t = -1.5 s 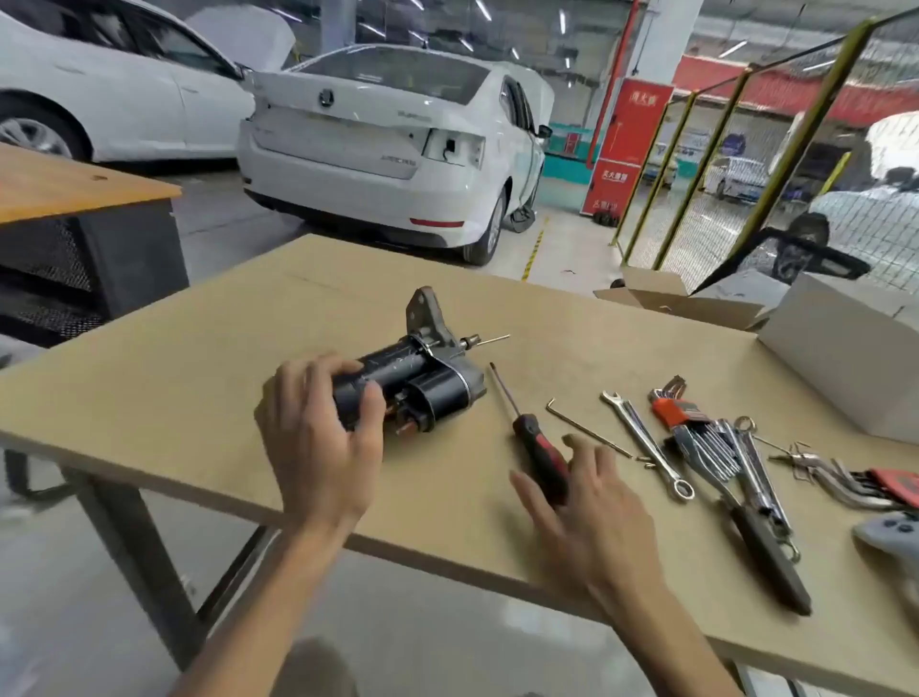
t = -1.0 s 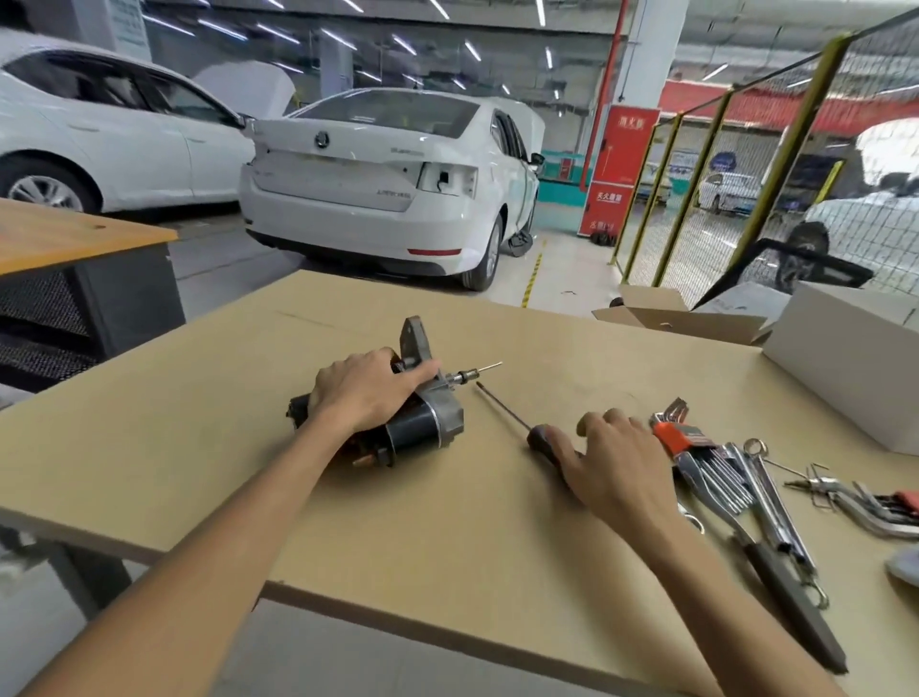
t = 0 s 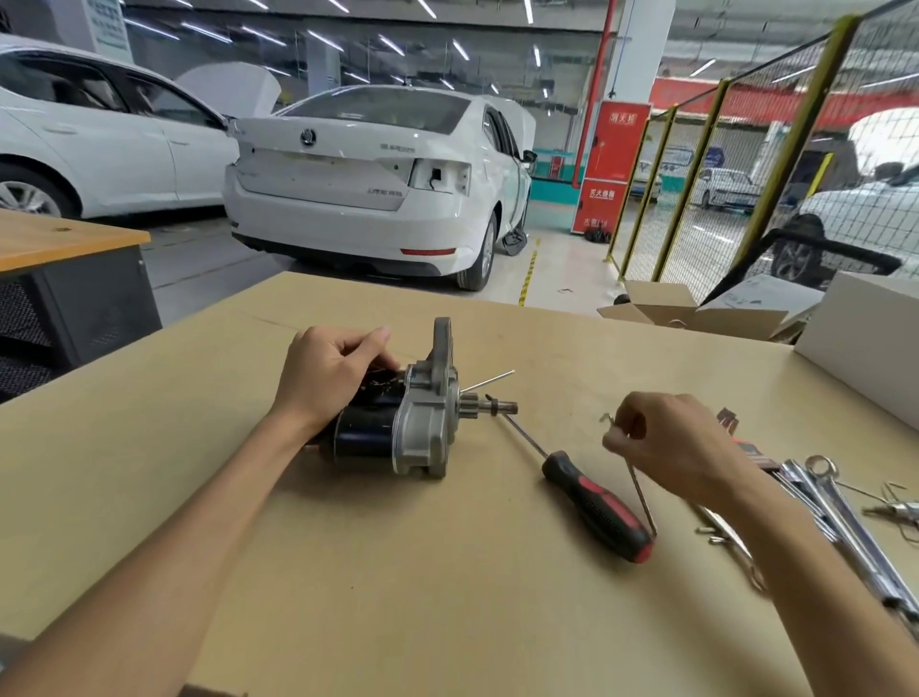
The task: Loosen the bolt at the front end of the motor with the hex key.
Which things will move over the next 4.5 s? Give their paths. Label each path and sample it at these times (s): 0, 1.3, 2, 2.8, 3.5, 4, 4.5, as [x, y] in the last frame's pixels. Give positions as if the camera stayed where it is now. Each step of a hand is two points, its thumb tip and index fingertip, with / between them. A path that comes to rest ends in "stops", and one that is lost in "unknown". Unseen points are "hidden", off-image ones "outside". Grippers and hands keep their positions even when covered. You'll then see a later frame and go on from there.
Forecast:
silver L-shaped hex key: [633, 474] [548, 386] [518, 399] [513, 398] [517, 406] [525, 396] [525, 395]
left hand: [385, 328]/[399, 363] [461, 359]/[423, 390] [457, 328]/[392, 363] [459, 334]/[478, 324] [486, 397]/[482, 397] stops
right hand: [606, 430]/[619, 438] [594, 377]/[575, 388] [550, 382]/[523, 392] [551, 391]/[524, 393] [542, 399]/[514, 408] [549, 391]/[548, 428] [554, 401]/[540, 422]

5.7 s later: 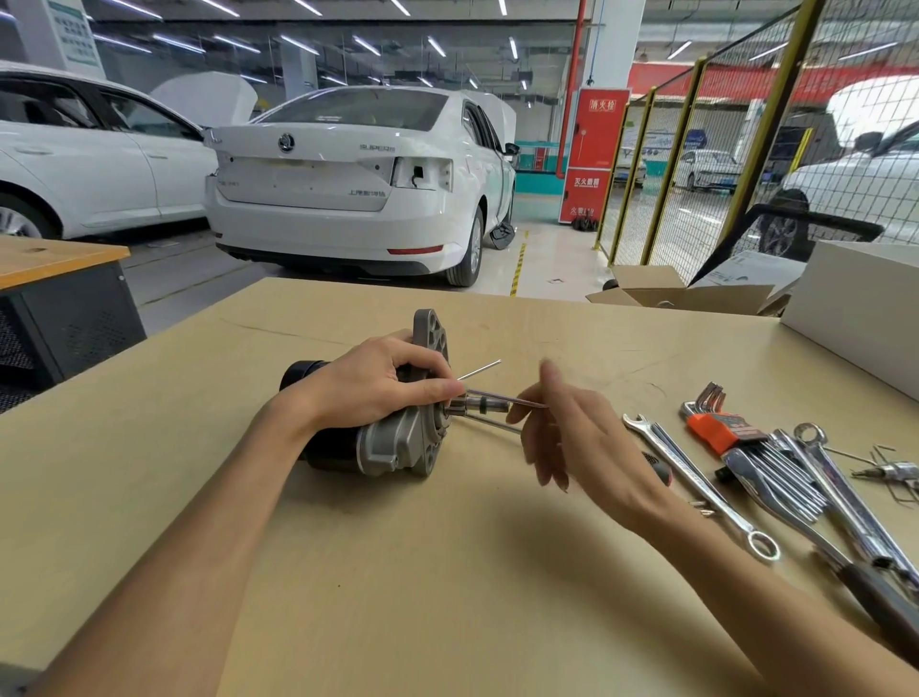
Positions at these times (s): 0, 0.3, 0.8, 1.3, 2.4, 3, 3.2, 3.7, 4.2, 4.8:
silver L-shaped hex key: [504, 398] [507, 388] [504, 380] [508, 378] [506, 382] [505, 392] [503, 386] [506, 379] [508, 381] [506, 391]
right hand: [542, 360]/[517, 430] [536, 359]/[557, 417] [535, 374]/[527, 417] [542, 353]/[541, 437] [536, 365]/[573, 419] [531, 383]/[536, 421] [527, 370]/[522, 407] [527, 378]/[509, 403] [543, 361]/[581, 437] [529, 380]/[527, 425]

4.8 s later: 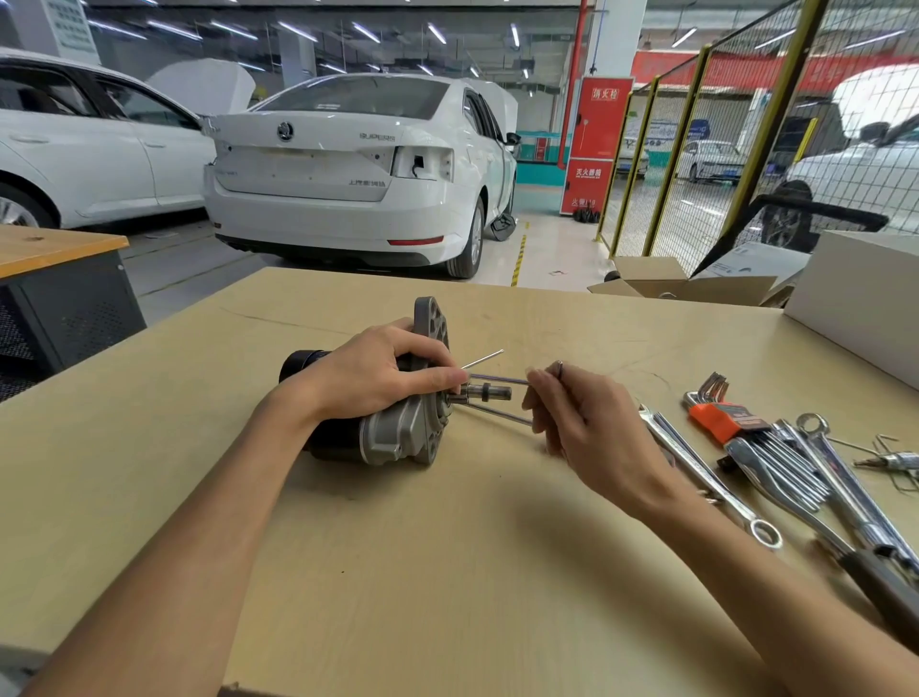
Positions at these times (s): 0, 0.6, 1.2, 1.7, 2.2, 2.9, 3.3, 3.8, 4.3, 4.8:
right hand: [533, 368]/[531, 413] [544, 360]/[533, 400] [540, 379]/[519, 392] [541, 356]/[545, 400] [533, 363]/[528, 403] [547, 376]/[509, 377] [544, 376]/[532, 390] [542, 360]/[547, 399] [547, 343]/[514, 386] [553, 391]/[526, 409]

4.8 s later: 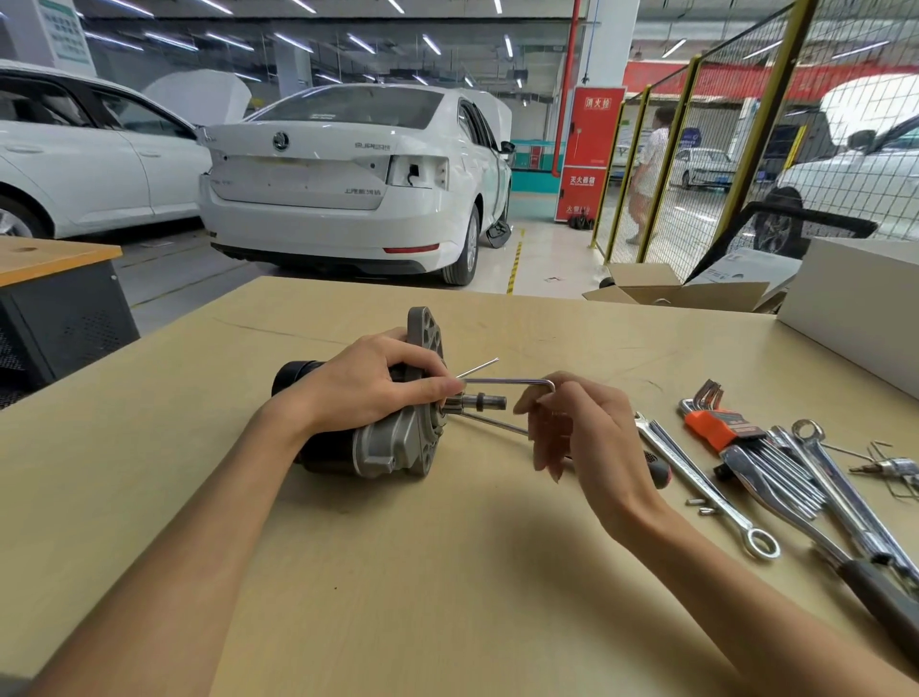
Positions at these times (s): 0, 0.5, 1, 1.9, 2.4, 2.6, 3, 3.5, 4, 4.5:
right hand: [548, 402]/[521, 421] [550, 394]/[526, 436] [535, 370]/[537, 428] [546, 360]/[540, 432] [540, 413]/[507, 415] [541, 394]/[511, 411] [541, 368]/[538, 421] [551, 352]/[515, 413] [546, 406]/[510, 406] [535, 371]/[536, 424]

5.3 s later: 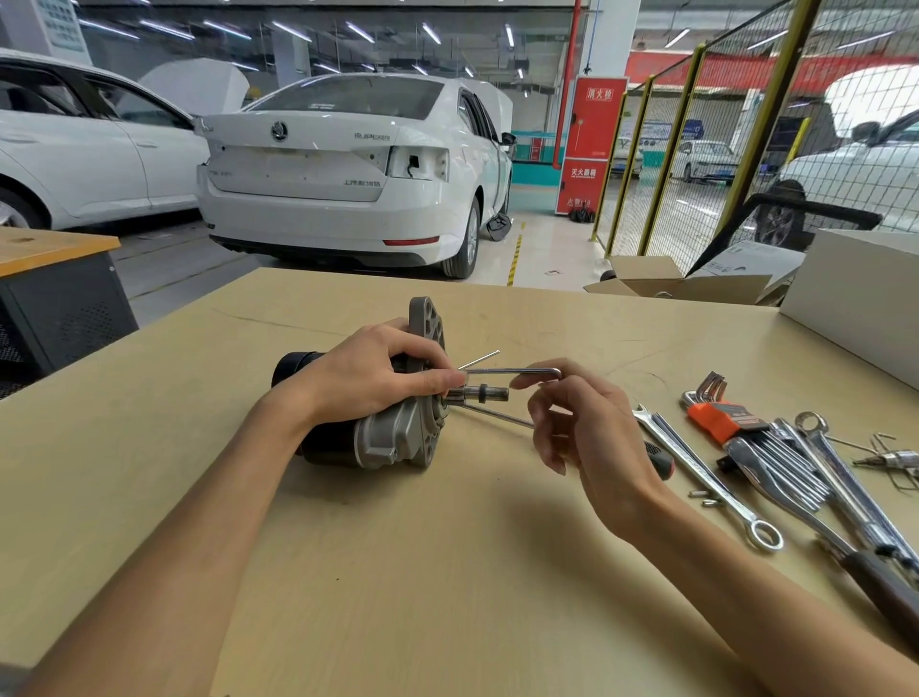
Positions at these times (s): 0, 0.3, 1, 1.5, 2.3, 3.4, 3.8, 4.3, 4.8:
right hand: [548, 397]/[513, 395] [551, 380]/[525, 398] [553, 341]/[519, 409] [543, 392]/[507, 394] [546, 395]/[516, 397] [552, 350]/[528, 408] [542, 388]/[508, 387] [540, 371]/[521, 400] [550, 353]/[529, 408]

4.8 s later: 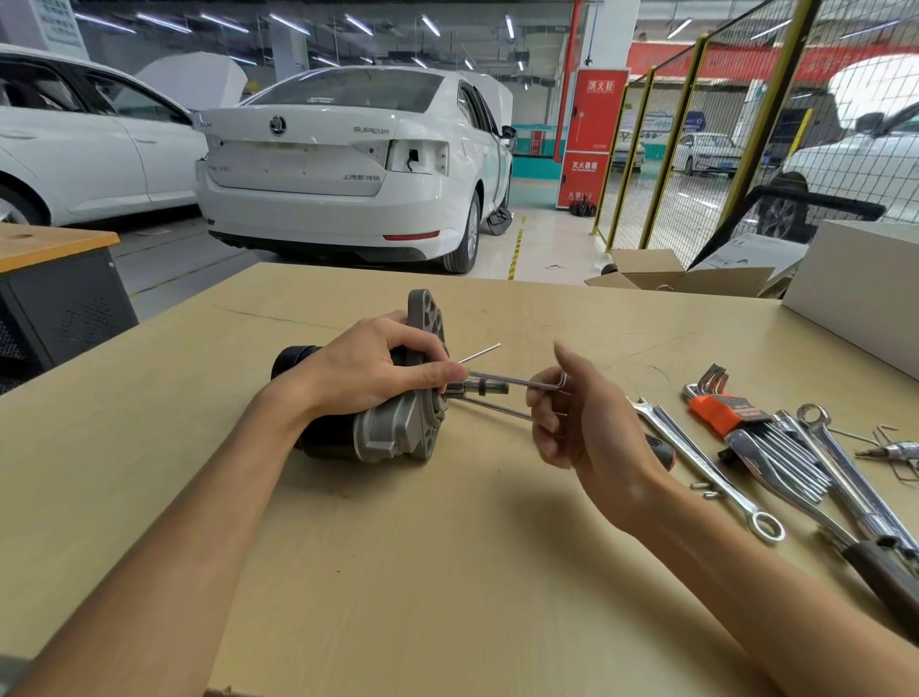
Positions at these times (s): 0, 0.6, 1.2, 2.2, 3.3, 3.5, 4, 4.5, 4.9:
right hand: [550, 346]/[529, 400] [534, 352]/[516, 404] [551, 358]/[518, 408] [549, 354]/[525, 388] [548, 347]/[534, 395] [545, 385]/[519, 392] [554, 342]/[526, 403] [545, 371]/[511, 374] [560, 347]/[531, 404]

